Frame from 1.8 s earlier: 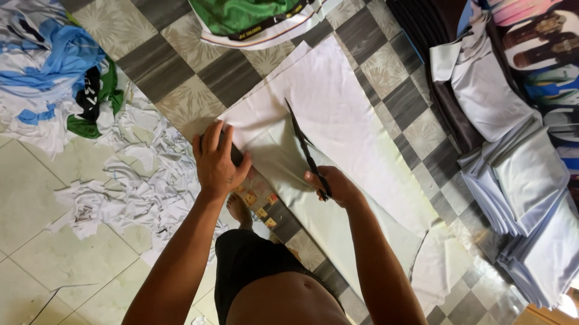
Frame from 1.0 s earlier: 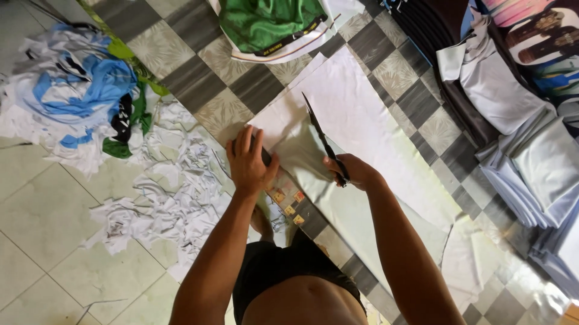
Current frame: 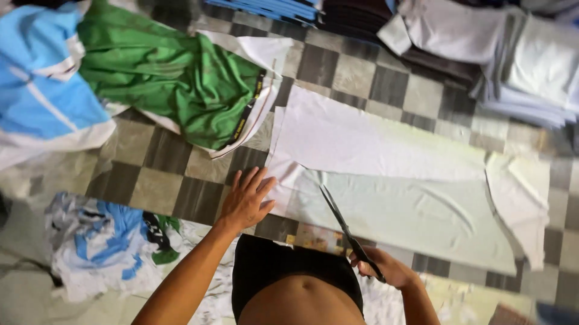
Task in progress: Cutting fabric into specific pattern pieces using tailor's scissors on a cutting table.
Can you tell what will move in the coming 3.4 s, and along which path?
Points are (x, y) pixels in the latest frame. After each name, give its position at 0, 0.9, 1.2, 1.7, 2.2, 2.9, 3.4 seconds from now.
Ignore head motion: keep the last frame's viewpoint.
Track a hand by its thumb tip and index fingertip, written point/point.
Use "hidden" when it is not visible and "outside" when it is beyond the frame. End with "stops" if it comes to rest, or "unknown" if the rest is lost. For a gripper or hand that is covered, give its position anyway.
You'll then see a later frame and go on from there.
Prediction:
black tailor's scissors: (347, 233) (277, 257) (277, 253) (280, 245) (282, 237) (286, 220) (287, 214)
white fabric offcut: (353, 140) (338, 140) (336, 140) stops
left hand: (274, 202)/(275, 179) (274, 204)/(281, 175) (273, 209)/(280, 173) (272, 212)/(277, 171) (276, 195)/(276, 167) (276, 206)/(282, 168) (275, 207)/(282, 169)
right hand: (360, 265)/(350, 263) (256, 281)/(262, 286) (257, 268)/(261, 278) (262, 260)/(265, 274) (263, 255)/(267, 270) (267, 239)/(272, 254) (271, 226)/(274, 244)

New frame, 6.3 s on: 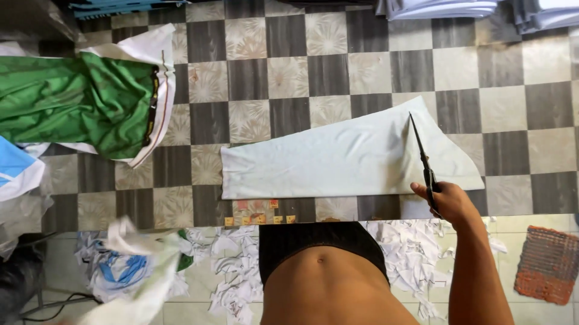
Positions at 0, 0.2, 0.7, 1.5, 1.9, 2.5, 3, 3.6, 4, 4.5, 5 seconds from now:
black tailor's scissors: (424, 161) (422, 170) (459, 207) (460, 228) (439, 223) (438, 234) (460, 197) (454, 163) stops
pale green sleeve piece: (353, 161) (353, 161) (361, 157) (373, 154) (351, 159) (346, 155) (361, 165) (361, 167) (356, 169) (405, 110) outside
right hand: (410, 186)/(429, 204) (409, 195)/(422, 214) (436, 225)/(450, 245) (431, 244)/(442, 264) (414, 237)/(419, 253) (414, 246)/(417, 259) (434, 225)/(450, 223) (423, 203)/(436, 196) (382, 200)/(392, 201) (453, 100)/(457, 99) outside

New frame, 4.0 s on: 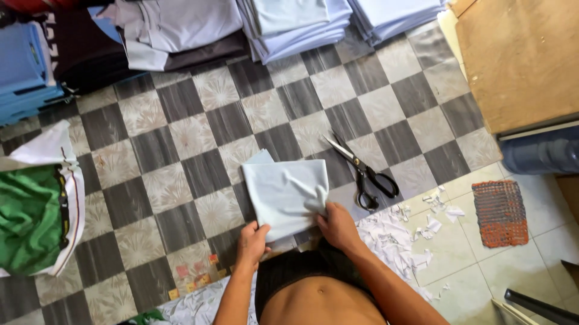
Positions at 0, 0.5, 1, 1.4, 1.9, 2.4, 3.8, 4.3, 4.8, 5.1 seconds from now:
black tailor's scissors: (357, 163) (357, 163) (357, 163) (357, 163) (321, 155) (190, 97) stops
pale green sleeve piece: (287, 196) (302, 134) outside (306, 22) stops
white fabric with green camouflage print: (32, 215) (32, 215) (32, 215) (32, 215) outside outside (204, 116) (201, 121) (198, 126) (214, 130)
left hand: (270, 224)/(270, 226) (272, 122)/(271, 122) outside (150, 143)/(138, 135) (42, 239)/(43, 237) (21, 229)/(28, 217) outside unknown
right hand: (316, 218)/(326, 216) (333, 118)/(337, 115) outside (368, 94)/(370, 99) (322, 157)/(333, 170) (76, 243)/(51, 199) unknown

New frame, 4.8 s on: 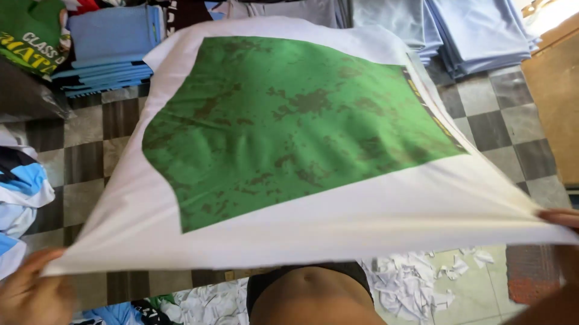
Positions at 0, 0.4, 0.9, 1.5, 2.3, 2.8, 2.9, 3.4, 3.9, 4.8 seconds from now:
white fabric with green camouflage print: (294, 122) (289, 131) (297, 167) (317, 221) (303, 204) (297, 182) (295, 179) (295, 173) (291, 170) (283, 170)
left hand: (67, 267)/(59, 251) (155, 232)/(154, 220) (123, 266)/(122, 255) (57, 321)/(51, 322) (156, 183)/(154, 183) (167, 153)/(166, 156) (166, 150)/(166, 153) (166, 135)/(168, 140) (159, 137)/(161, 141) (162, 223)/(156, 223)
right hand: (568, 236)/(546, 219) (430, 212)/(426, 198) (477, 247)/(470, 227) outside/(572, 302) (445, 187)/(445, 188) (426, 161)/(430, 163) (424, 158)/(429, 160) (430, 149)/(432, 152) (427, 142)/(428, 148) (422, 141)/(425, 140)

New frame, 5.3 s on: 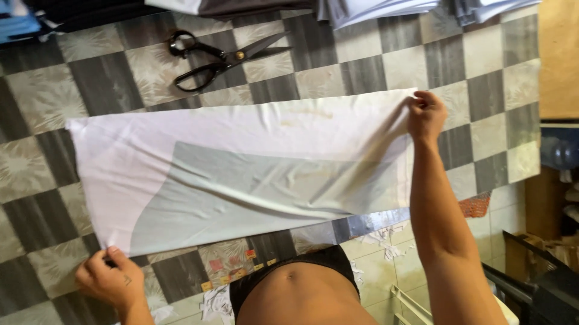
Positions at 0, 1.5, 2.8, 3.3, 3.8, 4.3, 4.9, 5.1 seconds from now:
black tailor's scissors: (233, 58) (233, 58) (233, 58) (233, 58) (233, 58) (238, 50) (251, 233) (239, 238)
white fabric with green camouflage print: (253, 173) (244, 173) (255, 168) (251, 165) (266, 171) (274, 169) stops
left hand: (112, 246)/(106, 253) (146, 221)/(117, 216) (121, 154)/(92, 141) (150, 203)/(119, 189) (171, 167)/(132, 145) (240, 58)/(235, 48) (241, 222)/(251, 210) (225, 230)/(242, 221)
right hand: (411, 99)/(413, 93) (400, 172)/(402, 165) (408, 87)/(404, 85) (394, 158)/(403, 149) (389, 166)/(401, 154) (407, 176)/(417, 169) (324, 177)/(321, 168) (282, 240)/(272, 237)

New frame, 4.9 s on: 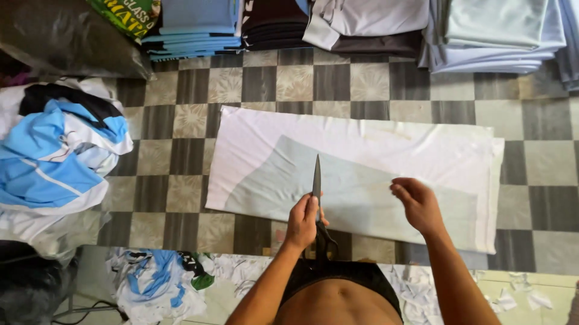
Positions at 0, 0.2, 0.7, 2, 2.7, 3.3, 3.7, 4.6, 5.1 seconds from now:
black tailor's scissors: (318, 209) (308, 208) (235, 213) (213, 245) (209, 239) (208, 226) (213, 219) (216, 207) (220, 199)
white fabric with green camouflage print: (355, 179) (355, 179) (355, 179) (336, 170) (334, 167) (329, 169) stops
left hand: (314, 196)/(323, 193) (300, 196)/(314, 197) (230, 200)/(241, 205) (214, 216)/(217, 212) (209, 217)/(213, 213) (207, 218)/(211, 214) (201, 218)/(209, 213) (213, 198)/(219, 181) (212, 198)/(219, 181)
right hand: (394, 187)/(393, 181) (341, 228)/(333, 225) (211, 257)/(216, 247) (190, 258)/(197, 269) (185, 250)/(191, 262) (185, 233)/(187, 248) (190, 225)/(190, 239) (195, 211)/(193, 225) (202, 201)/(197, 214)

